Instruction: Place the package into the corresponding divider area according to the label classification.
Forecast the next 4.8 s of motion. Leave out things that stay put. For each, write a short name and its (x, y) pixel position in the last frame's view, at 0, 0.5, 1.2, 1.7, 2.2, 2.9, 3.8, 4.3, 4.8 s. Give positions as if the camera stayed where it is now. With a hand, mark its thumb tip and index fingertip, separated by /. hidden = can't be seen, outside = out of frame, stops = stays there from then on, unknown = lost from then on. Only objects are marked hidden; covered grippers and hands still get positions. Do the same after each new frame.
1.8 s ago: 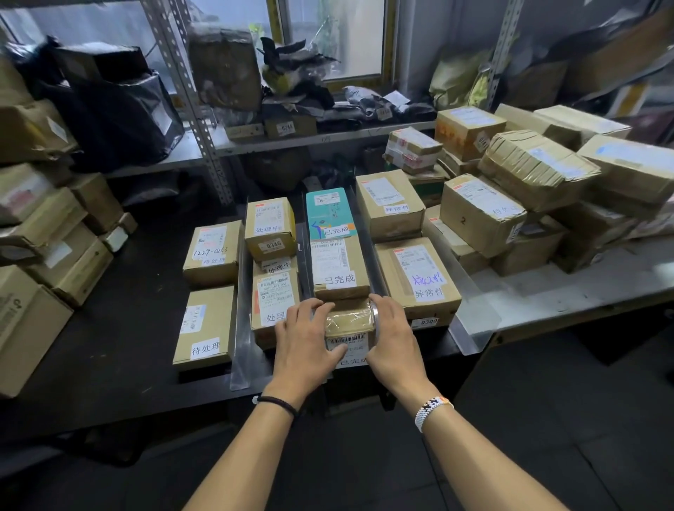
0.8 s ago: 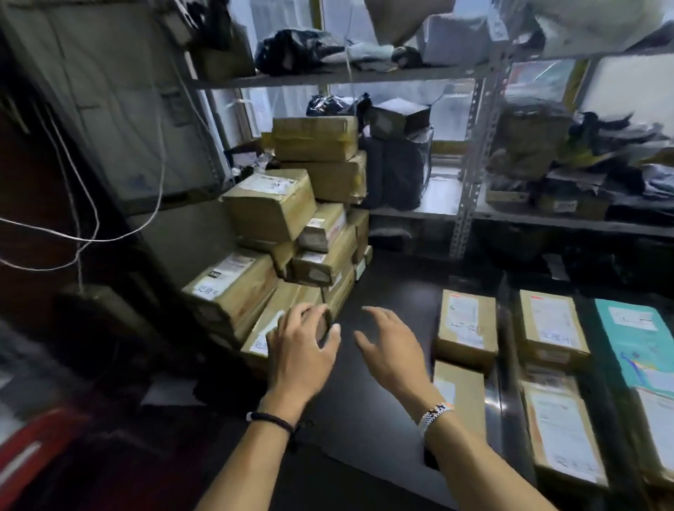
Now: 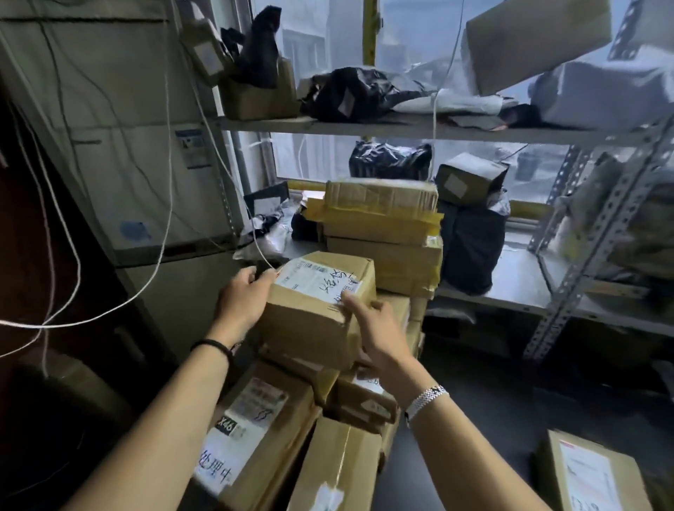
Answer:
dented cardboard box with black handwriting labeled 处理中: (316, 306) (334, 283) (557, 368) outside outside outside outside outside outside
left hand: (274, 270)/(266, 274) (284, 245)/(307, 261) (513, 320)/(504, 308) outside outside outside outside outside outside
right hand: (337, 284)/(364, 302) (372, 288)/(378, 275) (651, 459)/outside outside outside outside outside outside outside

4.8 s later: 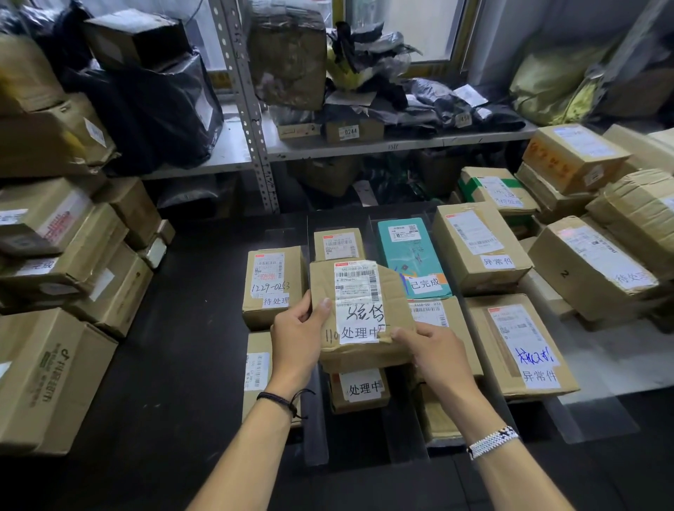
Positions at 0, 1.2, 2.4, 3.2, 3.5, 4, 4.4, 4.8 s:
cardboard box with X46 sticker labeled 处理中: outside outside outside outside outside (160, 308) (322, 284) (355, 294)
left hand: (327, 300)/(330, 287) (316, 301)/(297, 293) outside outside outside (119, 320)/(121, 291) (272, 285)/(276, 260) (308, 298)/(309, 269)
right hand: (396, 327)/(388, 327) (381, 325)/(378, 314) outside/(9, 294) outside outside (206, 293)/(208, 255) (352, 265)/(355, 231) (383, 274)/(385, 243)

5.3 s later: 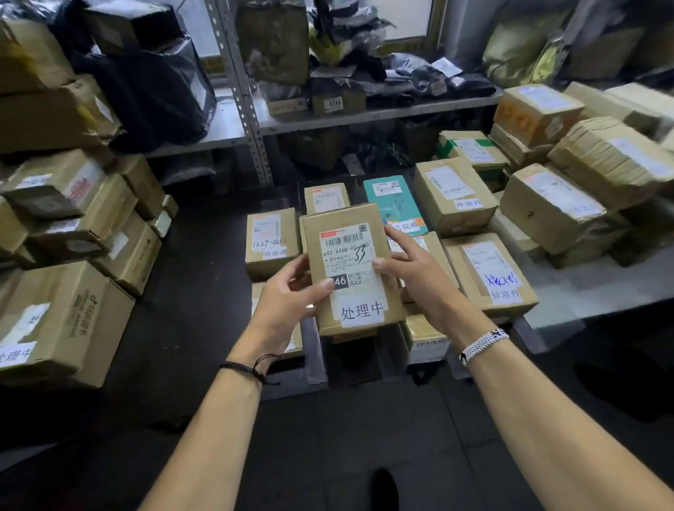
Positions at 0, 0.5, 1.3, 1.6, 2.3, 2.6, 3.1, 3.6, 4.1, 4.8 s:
cardboard box with X46 sticker labeled 处理中: (351, 270) (365, 320) (365, 347) (362, 348) (361, 346) (362, 344) (364, 336) stops
long taped cardboard box labeled 处理中: (47, 316) (47, 316) (47, 316) (47, 316) (47, 316) (47, 316) (47, 316) (47, 316) (33, 318) (126, 235)
left hand: (332, 285)/(322, 257) (344, 335)/(324, 281) (347, 370)/(336, 313) (334, 376)/(329, 323) (346, 378)/(332, 317) (353, 375)/(334, 308) (204, 289)/(200, 274) outside outside (70, 250)/(70, 234)
right hand: (377, 263)/(378, 227) (391, 337)/(396, 262) (390, 358)/(390, 306) (395, 364)/(388, 313) (387, 382)/(387, 315) (380, 375)/(380, 301) (253, 275)/(252, 265) (24, 291)/(38, 304) (38, 309)/(66, 296) (133, 228)/(150, 217)

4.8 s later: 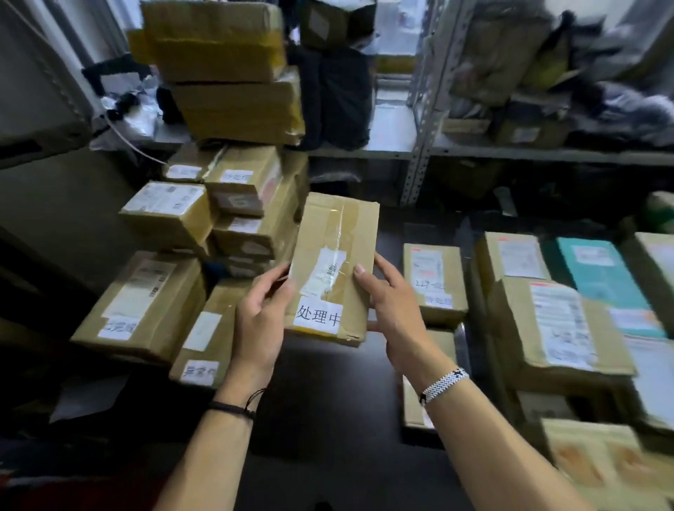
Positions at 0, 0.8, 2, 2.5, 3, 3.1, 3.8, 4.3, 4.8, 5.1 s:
long taped cardboard box labeled 处理中: (333, 268) (618, 220) (526, 237) (527, 230) stops
small cardboard box with large shipping label marked 待处理: (166, 214) (166, 214) (166, 214) (166, 214) (166, 214) (166, 214) (173, 226) (228, 227) (485, 252) (589, 249)
left hand: (292, 281)/(294, 262) (604, 231)/(605, 214) (514, 238)/(509, 230) (503, 233)/(493, 232) (297, 230)/(294, 223) (231, 225)/(229, 216) (117, 209)/(137, 214) (182, 206)/(195, 193) (496, 189)/(493, 197) (609, 212)/(595, 207)
right hand: (357, 269)/(364, 254) outside/(651, 214) (557, 229)/(543, 230) (580, 210)/(588, 205) (355, 211)/(355, 196) (289, 211)/(298, 204) (175, 203)/(193, 211) (251, 212)/(262, 223) (573, 247)/(534, 246) outside/(635, 252)

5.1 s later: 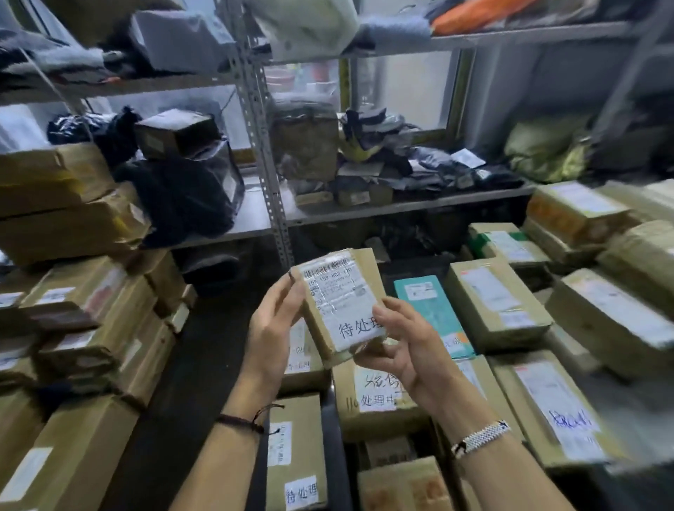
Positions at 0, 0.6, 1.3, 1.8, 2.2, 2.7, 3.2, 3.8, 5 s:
small cardboard box with large shipping label marked 待处理: (339, 306) (259, 351) (289, 407) stops
wide cardboard box with faded label marked 已完成: (16, 432) (16, 432) (16, 432) (16, 432) (16, 432) outside (55, 418) (422, 310) (427, 285)
left hand: (304, 283)/(316, 275) (236, 347)/(244, 327) (274, 404)/(275, 389) (151, 415)/(155, 400) outside outside outside (385, 311)/(382, 296) (400, 272)/(388, 266)
right hand: (369, 313)/(366, 302) (277, 356)/(279, 347) (307, 414)/(294, 403) (170, 402)/(200, 369) outside outside (81, 419)/(70, 382) (480, 310)/(466, 292) (432, 251)/(437, 234)

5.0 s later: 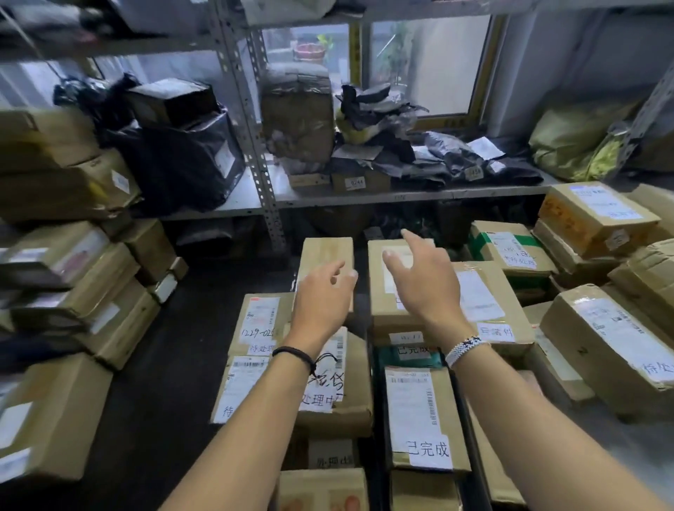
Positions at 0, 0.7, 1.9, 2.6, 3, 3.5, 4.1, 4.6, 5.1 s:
plain-topped cardboard box labeled 待处理: (51, 256) (51, 256) (71, 255) (97, 247) (123, 252) (162, 273) (202, 318) (222, 345) (214, 357)
left hand: (353, 268)/(346, 259) outside (17, 256)/(26, 253) (50, 249)/(58, 247) (78, 255)/(79, 251) (116, 283)/(121, 269) (153, 352)/(154, 328) (173, 386)/(174, 360) (160, 397)/(164, 371)
right hand: (389, 248)/(403, 229) (7, 268)/(54, 257) (58, 253)/(59, 252) (88, 240)/(90, 238) (116, 248)/(116, 242) (157, 278)/(151, 267) (203, 336)/(214, 308) (230, 365)/(251, 335) (217, 379)/(236, 348)

